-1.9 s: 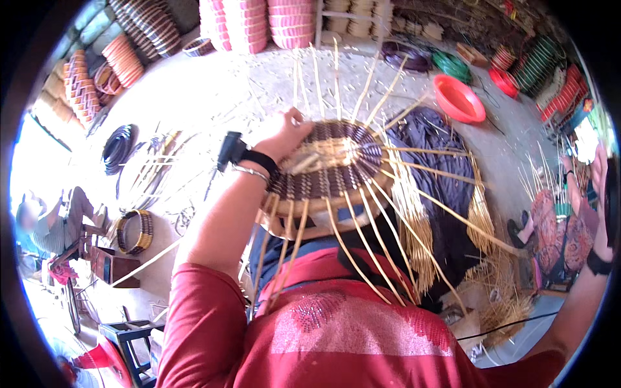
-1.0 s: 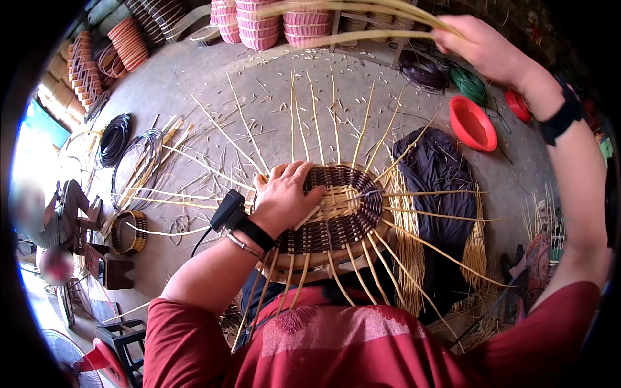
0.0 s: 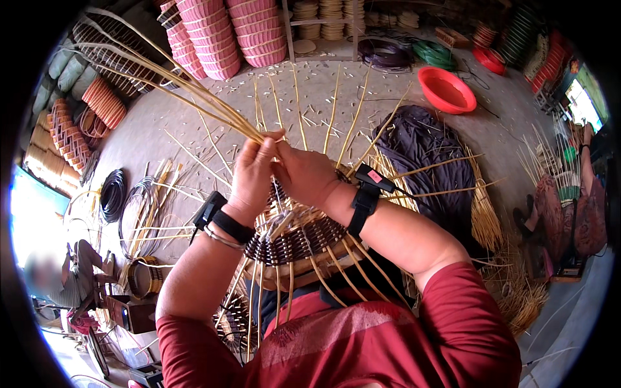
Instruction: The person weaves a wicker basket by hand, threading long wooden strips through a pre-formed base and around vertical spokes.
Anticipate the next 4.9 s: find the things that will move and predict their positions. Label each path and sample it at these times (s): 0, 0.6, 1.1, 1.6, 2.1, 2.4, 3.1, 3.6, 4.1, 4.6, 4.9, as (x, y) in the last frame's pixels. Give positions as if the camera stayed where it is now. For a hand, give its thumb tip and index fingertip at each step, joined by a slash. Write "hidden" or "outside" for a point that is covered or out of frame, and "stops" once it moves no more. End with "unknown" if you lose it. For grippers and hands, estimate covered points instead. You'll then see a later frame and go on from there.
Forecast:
bunch of long yellow wicker strips: (199, 97) (326, 95) (257, 96) (302, 112) (283, 107) (283, 104) (337, 113) (360, 116) (347, 117) (331, 116) (332, 115)
left hand: (271, 149)/(281, 145) (283, 182)/(289, 194) (261, 157)/(262, 165) (287, 168)/(287, 175) (283, 162)/(288, 177) (279, 160)/(283, 173) (277, 165)/(282, 181) (278, 170)/(285, 183) (274, 171)/(276, 178) (284, 174)/(285, 179) (260, 170)/(261, 176)
right hand: (281, 173)/(284, 163) (300, 140)/(291, 146) (344, 122)/(333, 135) (363, 120)/(352, 130) (358, 128)/(349, 142) (351, 126)/(347, 146) (320, 133)/(319, 137) (342, 130)/(339, 135) (332, 137)/(336, 154) (315, 128)/(311, 137) (302, 137)/(303, 145)

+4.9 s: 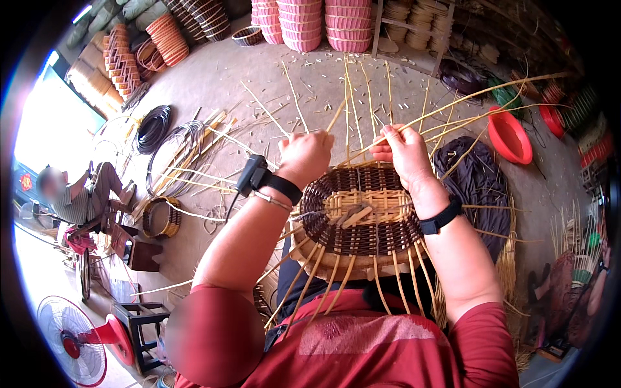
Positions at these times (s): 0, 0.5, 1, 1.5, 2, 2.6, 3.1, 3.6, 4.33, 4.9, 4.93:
oval wicker basket base with spokes: (364, 209) (364, 209) (364, 209) (364, 209) (364, 209) (304, 174) (281, 173) (316, 208) (336, 218) (368, 214) (376, 215)
bunch of long yellow wicker strips: (427, 121) (435, 127) (438, 129) (450, 124) (477, 131) hidden hidden (392, 125) (411, 134) (441, 133) (448, 138)
left hand: (338, 149)/(334, 154) (325, 135)/(336, 146) (305, 121)/(321, 138) (323, 131)/(336, 136) (370, 165)/(376, 169) (299, 148)/(298, 138) (277, 146)/(278, 137) (316, 177)/(305, 154) (340, 186)/(327, 166) (376, 192)/(363, 173) (378, 192)/(365, 173)
right hand: (394, 132)/(391, 139) (394, 133)/(390, 143) (412, 132)/(402, 146) (402, 137)/(394, 150) (405, 120)/(391, 126) (558, 312)/(552, 313) (463, 331)/(458, 331) (459, 321)/(456, 323) (461, 316)/(459, 318) (499, 304)/(497, 306) (503, 297)/(501, 299)

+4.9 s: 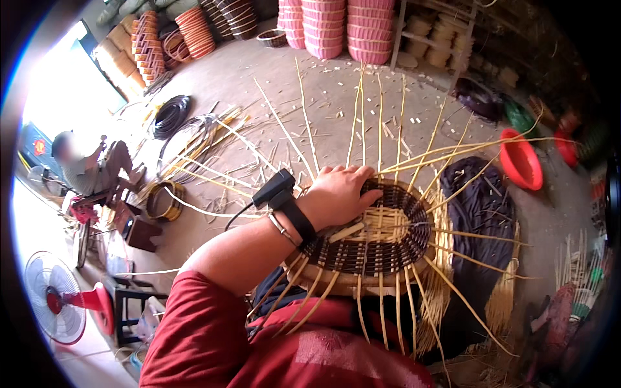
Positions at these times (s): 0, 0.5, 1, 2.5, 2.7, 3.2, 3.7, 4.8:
oval wicker basket base with spokes: (372, 223) (383, 217) (353, 218) stops
bunch of long yellow wicker strips: (451, 150) (469, 151) (438, 146) stops
few long yellow wicker strips: hidden hidden (384, 104) (420, 154) (411, 152) (418, 153) (419, 156) (453, 153)
left hand: (378, 200)/(368, 180) (399, 196)/(389, 164) (379, 135)/(389, 145) (350, 152)/(346, 152) (346, 153)/(344, 155) (354, 159)/(354, 163) (359, 121)/(364, 137) (359, 143)/(357, 128)
right hand: (496, 326)/(494, 328) (536, 247)/(532, 247) (405, 189)/(404, 200) (413, 208)/(412, 217) (406, 209)/(405, 218) (412, 214)/(411, 221) (409, 214)/(410, 218) (440, 203)/(429, 215)

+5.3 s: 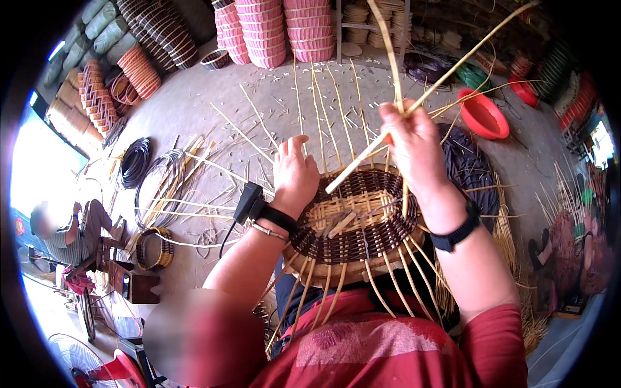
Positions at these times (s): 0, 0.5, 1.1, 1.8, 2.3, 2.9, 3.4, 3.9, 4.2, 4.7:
oval wicker basket base with spokes: (353, 214) (352, 216) (346, 216) (356, 213) (358, 217) (357, 217) (361, 220) (360, 213) (361, 213) (368, 219)
bunch of long yellow wicker strips: (441, 107) (428, 119) (429, 121) (423, 128) (424, 132) (444, 119) (427, 134) (430, 124) (446, 128) (402, 158)
few long yellow wicker strips: (406, 107) (385, 129) (379, 138) (445, 132) (461, 139) (451, 137) (444, 143) (443, 149) (463, 135) (407, 167)
left hand: (314, 169)/(311, 149) (315, 170)/(311, 154) (306, 167)/(302, 153) (354, 177)/(353, 169) (350, 178)/(354, 161) (339, 184)/(350, 163) (347, 182)/(359, 154) (356, 175)/(356, 172) (356, 171)/(355, 170) (386, 200)/(368, 169)
right hand: (392, 111)/(393, 129) (370, 140)/(372, 151) (359, 153)/(361, 168) (439, 149)/(434, 152) (440, 148)/(432, 152) (412, 157)/(406, 162) (418, 159)/(412, 162) (408, 166)/(404, 183) (392, 123)/(393, 135) (373, 131)/(371, 134)

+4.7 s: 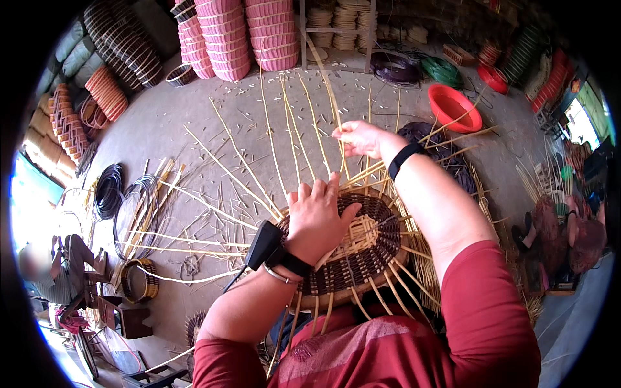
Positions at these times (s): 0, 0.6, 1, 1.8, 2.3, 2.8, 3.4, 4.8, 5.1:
oval wicker basket base with spokes: (344, 239) (340, 236) (339, 244) (331, 237) (340, 231) (338, 233) stops
bunch of long yellow wicker strips: (374, 170) (366, 180) (435, 211) (448, 196) (413, 177) (410, 149) (374, 175) (379, 190) (382, 184)
few long yellow wicker strips: (380, 178) (376, 181) (443, 217) (456, 201) (421, 181) (432, 169) (385, 179) (383, 193) (386, 187)
left hand: (361, 216)/(339, 185) (357, 212)/(344, 187) (353, 218)/(344, 198) (349, 208)/(350, 191) (354, 201)/(354, 193) (349, 193)/(342, 196) (359, 209)/(348, 181) (366, 202)/(366, 194) (367, 194)/(368, 190)
right hand: (342, 142)/(340, 145) (355, 154)/(356, 148) (373, 215)/(384, 200) (364, 211)/(371, 196) (448, 177)/(442, 141) (382, 176)/(387, 191) (352, 144)/(356, 152) (394, 197)/(400, 202) (395, 183)/(410, 191)

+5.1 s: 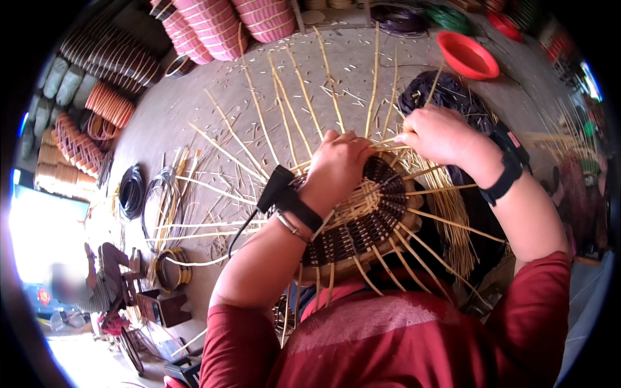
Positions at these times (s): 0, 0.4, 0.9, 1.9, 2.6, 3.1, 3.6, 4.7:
bunch of long yellow wicker strips: (393, 145) (422, 145) (421, 149) (419, 150) (413, 144) (425, 148) (419, 146) (439, 183)
few long yellow wicker strips: (398, 149) (431, 147) (426, 154) (424, 153) (419, 150) (434, 154) (424, 149) (448, 189)
left hand: (377, 159)/(378, 154) (379, 166)/(376, 145) (387, 179)/(377, 155) (405, 176)/(390, 152) (407, 176)/(384, 144) (410, 174)/(393, 157) (404, 176)/(389, 154) (391, 174)/(393, 160)
right hand: (406, 144)/(425, 151) (409, 120)/(428, 108) (399, 134)/(414, 125) (407, 143)/(411, 142) (392, 132)/(392, 119) (414, 139)/(414, 136) (414, 137)/(412, 132) (428, 179)/(420, 182)

